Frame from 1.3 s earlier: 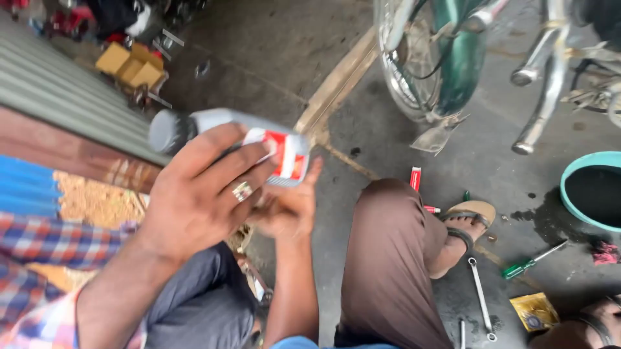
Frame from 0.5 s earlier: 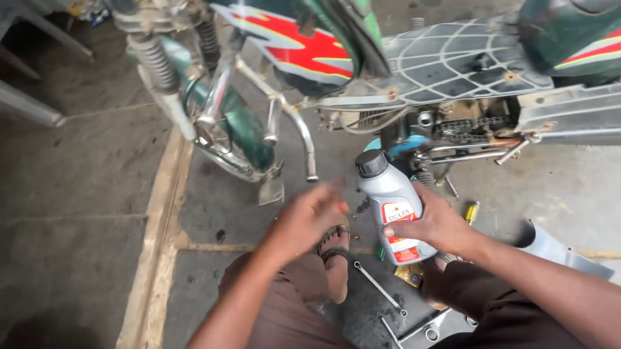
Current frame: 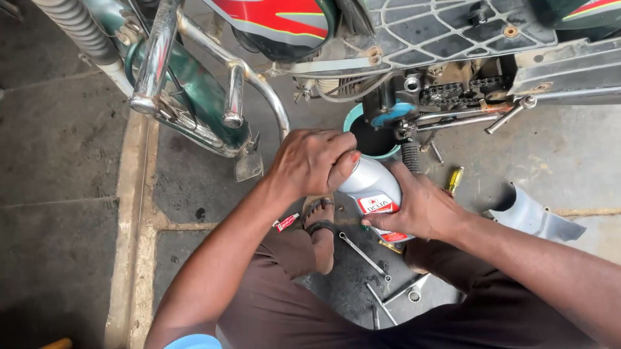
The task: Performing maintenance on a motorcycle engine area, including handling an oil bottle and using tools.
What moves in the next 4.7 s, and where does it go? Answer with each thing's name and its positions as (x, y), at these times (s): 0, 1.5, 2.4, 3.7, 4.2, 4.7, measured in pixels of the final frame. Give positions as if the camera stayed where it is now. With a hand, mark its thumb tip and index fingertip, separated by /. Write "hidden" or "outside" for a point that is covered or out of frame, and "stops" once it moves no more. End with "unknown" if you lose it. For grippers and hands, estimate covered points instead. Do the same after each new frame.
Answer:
grey oil bottle with red label: (375, 192) (361, 187) (392, 185) (382, 191) (374, 197) (369, 200)
black bottle cap: hidden hidden (357, 148) (361, 165) (351, 179) (346, 180)
left hand: (358, 156)/(346, 152) (344, 155)/(333, 164) (343, 166)/(334, 142) (344, 181)/(348, 150) (364, 193)/(344, 164) (361, 189)/(348, 163)
right hand: (364, 222)/(383, 168) (367, 221)/(384, 172) (385, 212)/(408, 170) (371, 216)/(398, 173) (363, 225)/(380, 175) (364, 224)/(380, 182)

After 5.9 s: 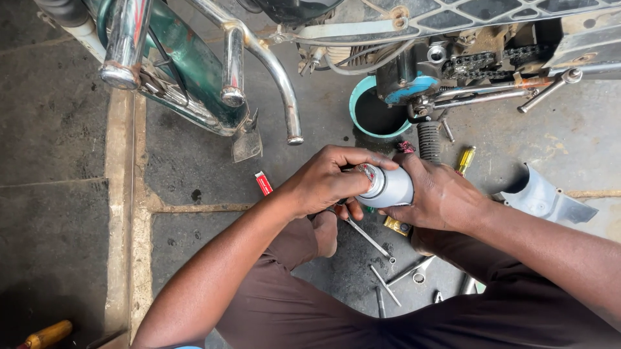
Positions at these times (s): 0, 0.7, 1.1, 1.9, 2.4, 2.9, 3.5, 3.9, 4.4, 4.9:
grey oil bottle with red label: (390, 187) (375, 180) (392, 201) (355, 180) (349, 162) (359, 174) (363, 178) (364, 170) stops
green-handled screwdriver: (365, 204) (365, 204) (365, 204) (365, 204) (371, 188) (387, 167) (375, 164) (372, 159) (378, 170) (401, 180)
foil bottle seal: (368, 178) (373, 170) (400, 188) (363, 175) (347, 160) (359, 173) (364, 176) (366, 168) stops
left hand: (366, 180)/(391, 166) (391, 208)/(383, 167) (406, 238)/(405, 192) (366, 197)/(361, 163) (358, 174)/(346, 145) (366, 180)/(355, 158) (371, 185)/(361, 158) stops
right hand: (387, 214)/(405, 165) (393, 204)/(415, 147) (378, 213)/(398, 187) (363, 189)/(368, 155) (366, 203)/(375, 198) (388, 174)/(400, 167) (394, 161)/(408, 144) (389, 167)/(396, 155) (398, 170)/(414, 161) (425, 178)/(440, 178)

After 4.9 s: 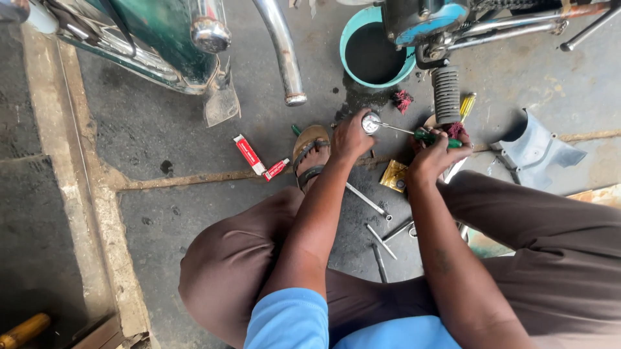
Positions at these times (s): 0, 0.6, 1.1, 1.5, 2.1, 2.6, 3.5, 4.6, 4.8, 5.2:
green-handled screwdriver: (419, 135) (397, 136) (357, 188) stops
right hand: (442, 130)/(458, 129) (424, 130)/(429, 129) (392, 133)/(395, 125) (374, 125)/(375, 118) (393, 108)/(387, 112) (377, 123)/(385, 124) (368, 143)/(366, 138) (371, 138)/(367, 133) (381, 156)/(378, 151) (376, 161)/(387, 135)

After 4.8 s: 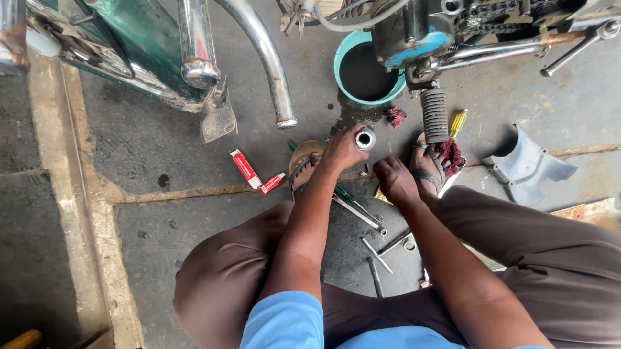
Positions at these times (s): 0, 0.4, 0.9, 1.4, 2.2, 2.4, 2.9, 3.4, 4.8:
grey oil bottle with red label: (365, 140) (366, 143) (393, 129) (440, 61) (420, 43) (418, 42) (422, 42) stops
left hand: (369, 154)/(365, 127) (372, 157)/(367, 131) (400, 158)/(397, 118) (407, 118)/(360, 62) (379, 65)/(384, 82) (377, 63)/(379, 81) (380, 60)/(378, 79) (386, 58)/(381, 80) (387, 60)/(379, 84)
right hand: (379, 170)/(376, 165) (374, 175)/(385, 149) (367, 156)/(401, 115) (419, 80)/(452, 64) (421, 54)/(438, 55) (419, 52)/(434, 55) (422, 52)/(433, 57) (423, 51)/(432, 55) (417, 52)/(424, 63)

